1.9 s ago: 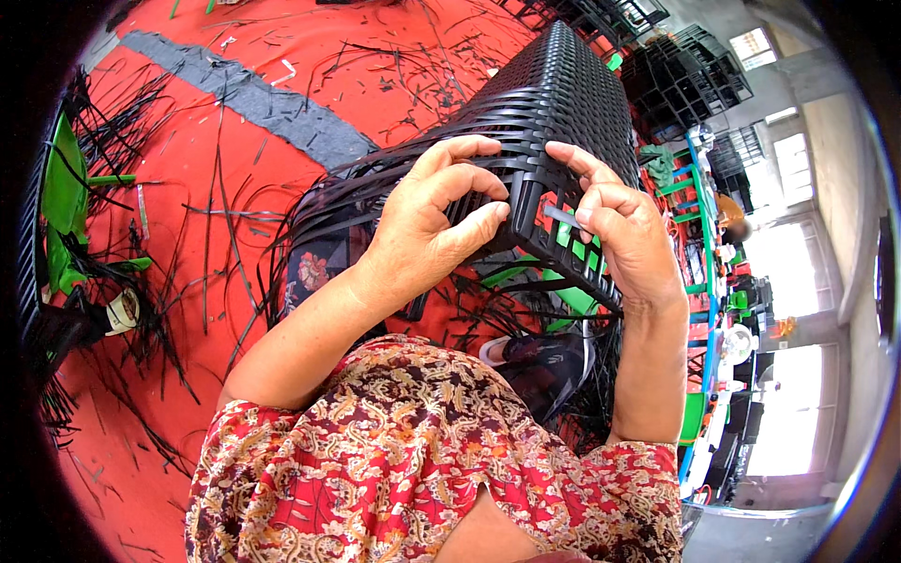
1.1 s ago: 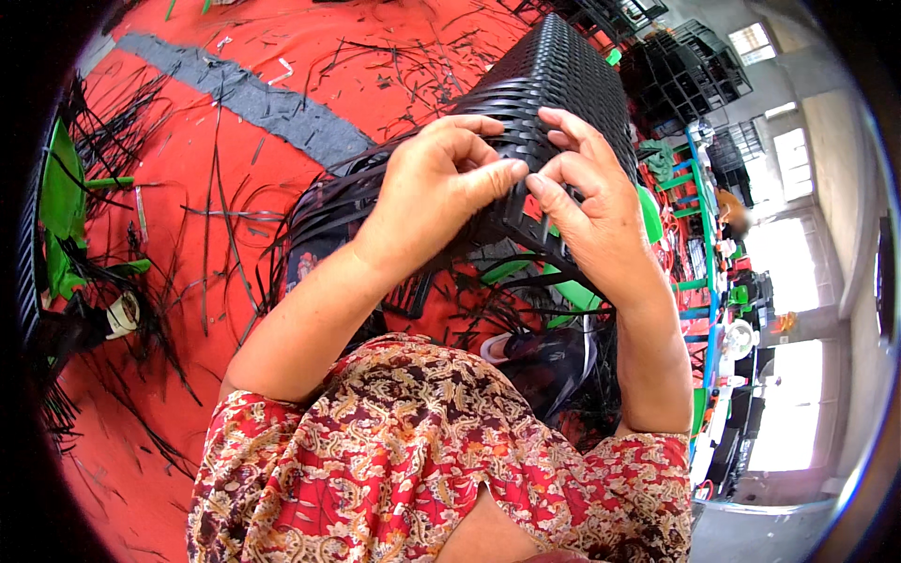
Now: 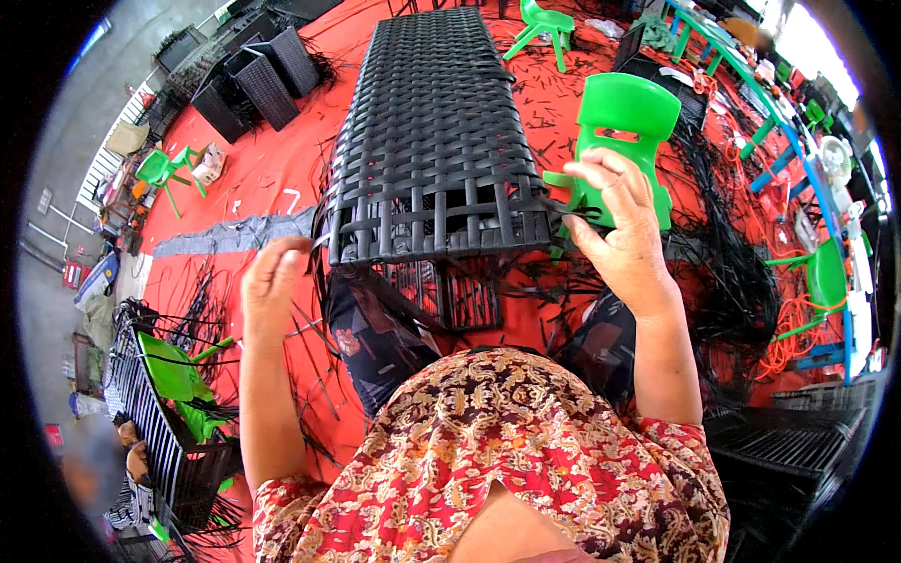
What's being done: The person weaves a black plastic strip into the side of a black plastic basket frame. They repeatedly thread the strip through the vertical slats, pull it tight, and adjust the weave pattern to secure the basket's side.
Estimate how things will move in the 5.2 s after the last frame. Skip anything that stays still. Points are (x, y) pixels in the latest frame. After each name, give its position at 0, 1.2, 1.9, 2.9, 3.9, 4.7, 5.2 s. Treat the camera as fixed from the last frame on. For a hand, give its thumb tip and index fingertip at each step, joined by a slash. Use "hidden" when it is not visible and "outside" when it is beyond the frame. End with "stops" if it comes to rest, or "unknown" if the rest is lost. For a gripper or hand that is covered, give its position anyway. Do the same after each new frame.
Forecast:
black woven basket frame: (434, 141) (434, 141) (434, 141) (432, 131) (401, 134) (406, 144) (419, 141)
black plastic strip: (439, 214) (434, 214) (411, 207) (409, 207) (376, 199) (428, 203) (427, 206)
left hand: (295, 254)/(302, 246) (313, 257)/(316, 231) (293, 242)/(298, 219) (352, 234)/(354, 236) (339, 228)/(337, 213) (293, 263)/(291, 248) (297, 254)/(294, 245)
right hand: (577, 219)/(577, 182) (599, 227)/(598, 225) (587, 176)/(592, 168) (497, 197)/(497, 182) (430, 199)/(428, 182) (527, 193)/(529, 184) (535, 206)/(542, 189)

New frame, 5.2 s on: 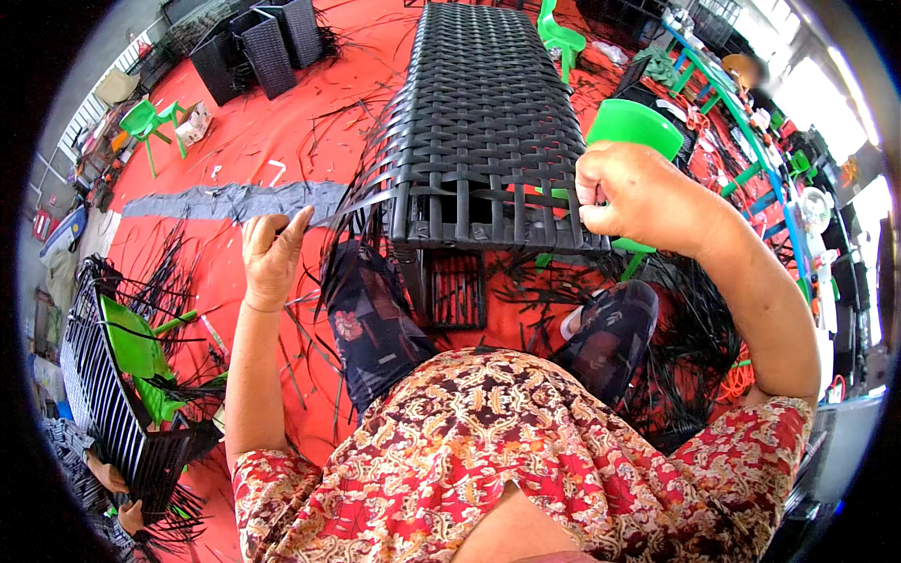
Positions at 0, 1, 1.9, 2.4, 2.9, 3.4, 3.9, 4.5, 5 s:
black woven basket frame: (489, 127) (482, 126) (495, 124) (505, 106) (510, 109) (496, 125) (480, 128) (458, 129) (466, 122)
black plastic strip: (479, 193) (479, 193) (480, 200) (523, 192) (517, 189) (455, 193) (458, 202) (470, 198) (452, 197)
left hand: (306, 223)/(309, 211) (313, 234)/(313, 218) (260, 249)/(265, 212) (515, 201)/(524, 178) (497, 196)/(516, 183) (341, 172)/(361, 143) (341, 235)/(343, 215) (322, 205)/(328, 186) (352, 203)/(364, 146)
right hand: (590, 212)/(596, 199) (550, 216)/(560, 202) (611, 216)/(606, 206) (582, 219)/(588, 205) (628, 203)/(634, 188) (557, 223)/(565, 207) (592, 213)/(598, 201) (542, 247)/(550, 192) (516, 248)/(527, 186)

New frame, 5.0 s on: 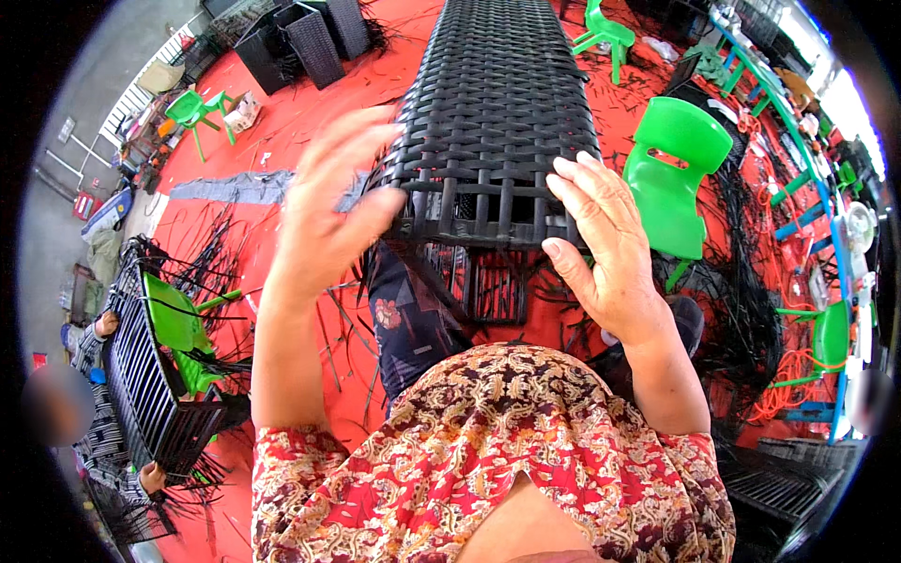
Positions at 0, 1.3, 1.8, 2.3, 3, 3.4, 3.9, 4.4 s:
black woven basket frame: (496, 120) (543, 131) (558, 133) (524, 121) (515, 115) (511, 112) (506, 99) (506, 99)
black plastic strip: hidden (572, 257) (579, 254) (565, 253) (623, 216) (674, 220) (699, 267) (677, 238)
left hand: (386, 197)/(397, 144) (518, 189)/(513, 134) unknown
right hand: (545, 244)/(556, 183) (552, 218)/(530, 204) (557, 219)/(549, 225) (548, 222)/(549, 214) (638, 222)/(642, 220) (808, 250)/(808, 239) (839, 328)/(840, 311) (845, 369)/(851, 360)

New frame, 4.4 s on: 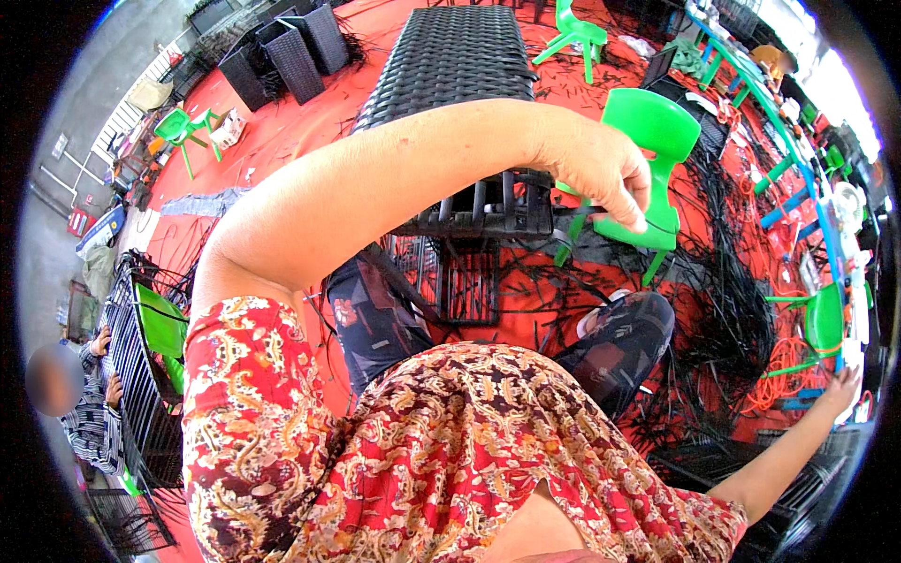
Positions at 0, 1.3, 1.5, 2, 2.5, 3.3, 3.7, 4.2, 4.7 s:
black woven basket frame: (458, 87) (458, 87) (458, 87) (458, 87) (458, 87) (470, 118) (471, 111) (477, 95) (479, 98)
black plastic strip: (662, 229) (580, 73) (588, 87) (619, 158) (625, 192) (577, 220) (568, 217) (538, 196) (562, 185)
left hand: (646, 233)/(642, 208) outside/(570, 2) outside (629, 153)/(652, 148) (566, 275)/(604, 252) (509, 228)/(526, 208) (536, 223)/(534, 203) (502, 187)/(504, 179) (529, 203)/(521, 193)
right hand: (850, 356)/(855, 346) (748, 271)/(742, 261) (744, 275)/(737, 263) (750, 181)/(736, 145) (638, 191)/(631, 181) (590, 213)/(592, 200) (580, 216)/(588, 207) (582, 190)/(586, 164) (575, 180)/(600, 188)

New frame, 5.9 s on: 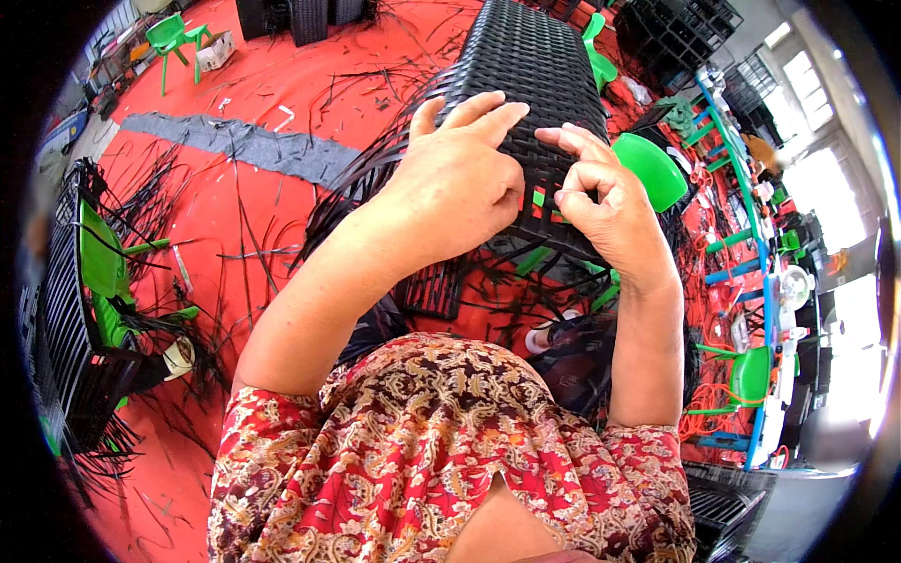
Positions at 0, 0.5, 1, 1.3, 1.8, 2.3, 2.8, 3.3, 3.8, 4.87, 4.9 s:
black woven basket frame: (528, 106) (523, 97) (509, 92) (513, 93) (501, 95) (485, 101) (484, 103) (484, 101) (487, 97) (510, 123) (510, 123)
black plastic strip: (541, 205) (533, 194) (513, 167) (513, 186) (507, 175) (475, 149) (500, 173) (497, 172) (497, 170) (490, 209) (491, 207)
left hand: (504, 191)/(502, 188) (518, 193)/(512, 187) (497, 155)/(489, 159) (472, 173)/(469, 170) (490, 174)/(488, 175) (437, 149)/(435, 151) (460, 200)/(469, 176) (454, 178)/(472, 182) (452, 176)/(469, 179) (277, 280)/(275, 279) (283, 277)/(282, 270)
right hand: (560, 198)/(578, 206) (544, 198)/(560, 196) (522, 171)/(531, 177) (521, 182)/(539, 192) (511, 177)/(532, 169) (483, 152)/(498, 173) (499, 148)/(530, 167) (501, 146)/(533, 166) (497, 150)/(522, 166) (631, 264)/(637, 243) (621, 265)/(627, 242)

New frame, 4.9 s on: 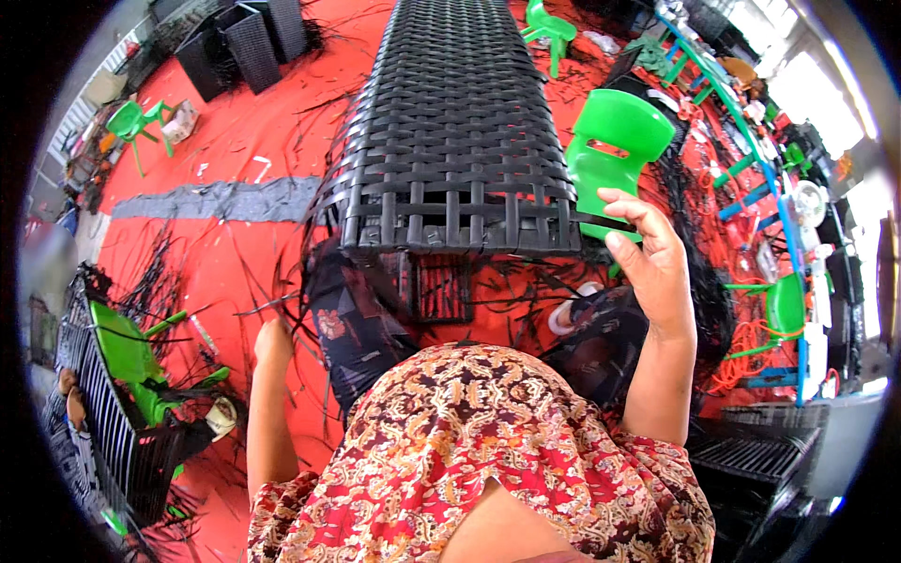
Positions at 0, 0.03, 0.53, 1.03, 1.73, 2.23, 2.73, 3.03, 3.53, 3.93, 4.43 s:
black plastic strip: (462, 211) (462, 210) (439, 203) (442, 204) (427, 200) (444, 201) (438, 203) (434, 197) (421, 197) (449, 194) (449, 194)
left hand: (288, 325)/(287, 324) (292, 321)/(289, 315) (339, 233)/(335, 210) (306, 270)/(302, 254) (277, 316)/(271, 310) (336, 240)/(325, 218) (312, 225)/(308, 223) (299, 246)/(296, 249) (298, 270)/(290, 271) (392, 200)/(414, 153) (371, 193)/(399, 149)
right hand: (613, 236)/(614, 212) (602, 240)/(604, 213) (593, 227)/(590, 205) (609, 220)/(608, 199) (594, 214)/(588, 184) (611, 205)/(600, 177) (586, 229)/(585, 214) (559, 219)/(562, 209) (522, 218)/(519, 177) (520, 206)/(521, 174) (521, 187)/(515, 168)

